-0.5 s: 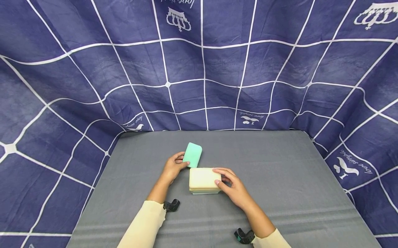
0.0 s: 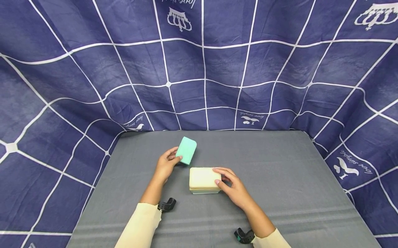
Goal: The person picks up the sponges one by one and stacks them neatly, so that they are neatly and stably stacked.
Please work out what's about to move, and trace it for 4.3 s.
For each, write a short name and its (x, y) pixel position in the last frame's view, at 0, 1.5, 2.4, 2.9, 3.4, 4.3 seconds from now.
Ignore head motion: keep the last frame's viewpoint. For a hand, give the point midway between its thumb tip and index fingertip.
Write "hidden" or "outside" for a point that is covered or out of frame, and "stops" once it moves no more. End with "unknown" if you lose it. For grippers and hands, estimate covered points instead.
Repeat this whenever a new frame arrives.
mint green sponge: (186, 150) (199, 163) (205, 173) stops
left hand: (177, 153) (186, 160) (195, 167) (195, 176) (195, 178) (194, 174)

